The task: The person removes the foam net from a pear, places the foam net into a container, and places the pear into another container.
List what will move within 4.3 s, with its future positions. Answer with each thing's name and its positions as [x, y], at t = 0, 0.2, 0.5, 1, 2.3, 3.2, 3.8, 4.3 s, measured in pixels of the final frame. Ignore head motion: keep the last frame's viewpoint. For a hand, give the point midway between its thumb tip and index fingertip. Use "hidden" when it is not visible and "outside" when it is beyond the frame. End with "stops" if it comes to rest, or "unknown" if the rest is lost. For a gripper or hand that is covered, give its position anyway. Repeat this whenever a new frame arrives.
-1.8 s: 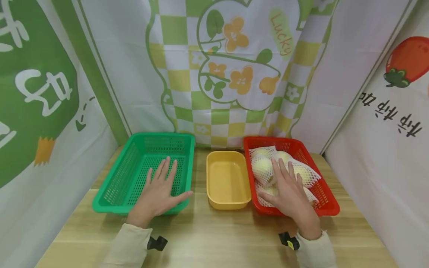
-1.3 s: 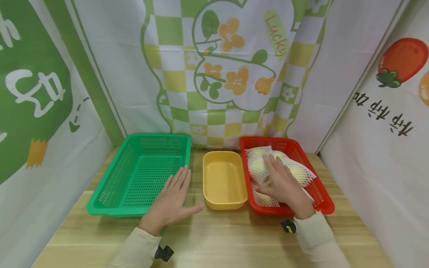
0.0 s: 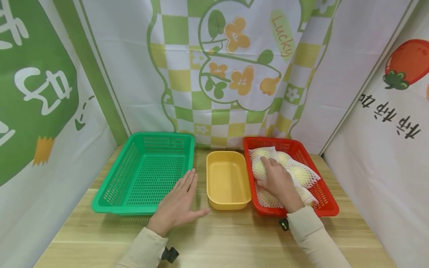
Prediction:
yellow pear: [261, 167] [261, 167] [262, 164] [254, 173] [232, 235] [232, 233] [234, 232] [227, 234]
white foam net: [260, 167] [261, 166] [261, 163] [252, 172] [229, 235] [231, 232] [237, 232] [234, 234]
right hand: [252, 168] [253, 167] [253, 164] [242, 174] [221, 231] [229, 229] [229, 227] [232, 230]

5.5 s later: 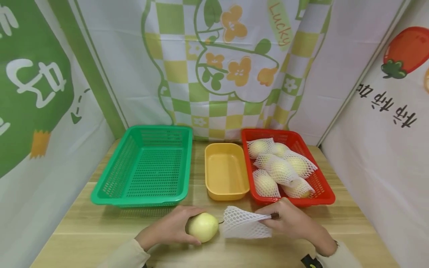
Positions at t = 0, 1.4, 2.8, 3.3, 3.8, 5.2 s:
yellow pear: [203, 227] [206, 228] [206, 231] [204, 231] [183, 191] [170, 188]
white foam net: [245, 223] [223, 182] [227, 182] stops
left hand: [200, 225] [201, 226] [203, 228] [203, 226] [184, 191] [169, 186]
right hand: [249, 219] [226, 178] [231, 177] [232, 185] unknown

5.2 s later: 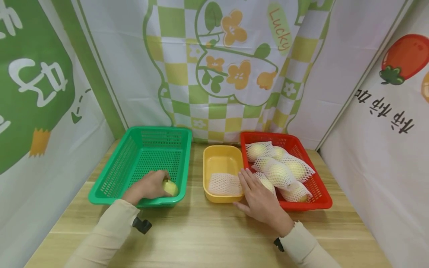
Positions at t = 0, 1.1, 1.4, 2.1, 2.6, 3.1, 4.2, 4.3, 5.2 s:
yellow pear: [280, 174] [280, 174] [280, 174] [280, 174] [280, 174] [280, 174] [276, 174] [277, 172] [254, 178]
white foam net: [278, 173] [278, 173] [278, 173] [278, 173] [278, 173] [278, 173] [273, 172] [274, 171] [251, 177]
left hand: [167, 187] [187, 179] [189, 184] unknown

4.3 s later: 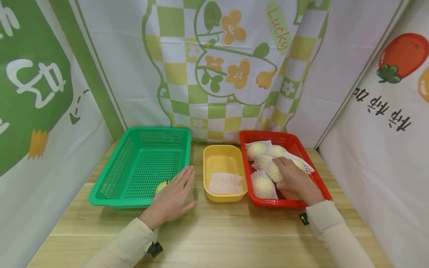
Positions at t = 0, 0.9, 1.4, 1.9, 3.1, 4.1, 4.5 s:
yellow pear: [277, 171] [255, 177] [228, 213] [222, 225] [232, 221] [232, 222] [226, 222]
white foam net: [274, 170] [253, 176] [224, 213] [219, 225] [231, 221] stops
right hand: [268, 169] [243, 177] [218, 213] [213, 224] [228, 216] [228, 221] [234, 225]

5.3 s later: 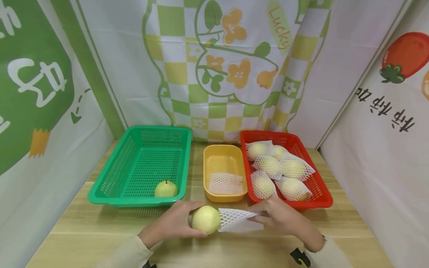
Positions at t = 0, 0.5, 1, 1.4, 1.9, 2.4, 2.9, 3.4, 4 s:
yellow pear: [206, 220] [207, 222] [208, 224] [208, 223] [207, 223] [208, 223] [208, 224] [205, 226] [185, 201]
white foam net: [239, 220] [240, 185] [228, 179] [223, 183] [220, 184] [225, 182] stops
left hand: [203, 219] [203, 221] [203, 221] [204, 221] [204, 222] [203, 220] [203, 221] [202, 223] [186, 201]
right hand: [241, 216] [245, 181] [228, 177] [224, 180] [224, 180] [221, 168] [232, 178] [233, 188] [233, 187]

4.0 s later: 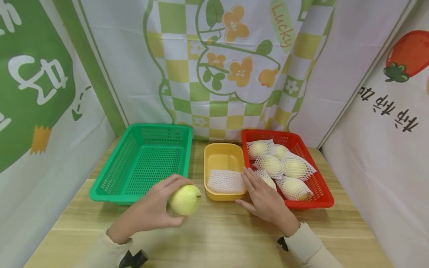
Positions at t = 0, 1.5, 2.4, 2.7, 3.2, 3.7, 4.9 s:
yellow pear: [185, 199] [145, 187] stops
yellow pear in white foam net: [266, 181] [266, 181] [266, 181] [266, 181] [266, 181] [263, 187] [258, 169]
left hand: [186, 199] [147, 185] [187, 186] [189, 188] stops
right hand: [233, 186] [234, 186] [233, 186] [233, 186] [244, 174] [258, 185] [248, 169]

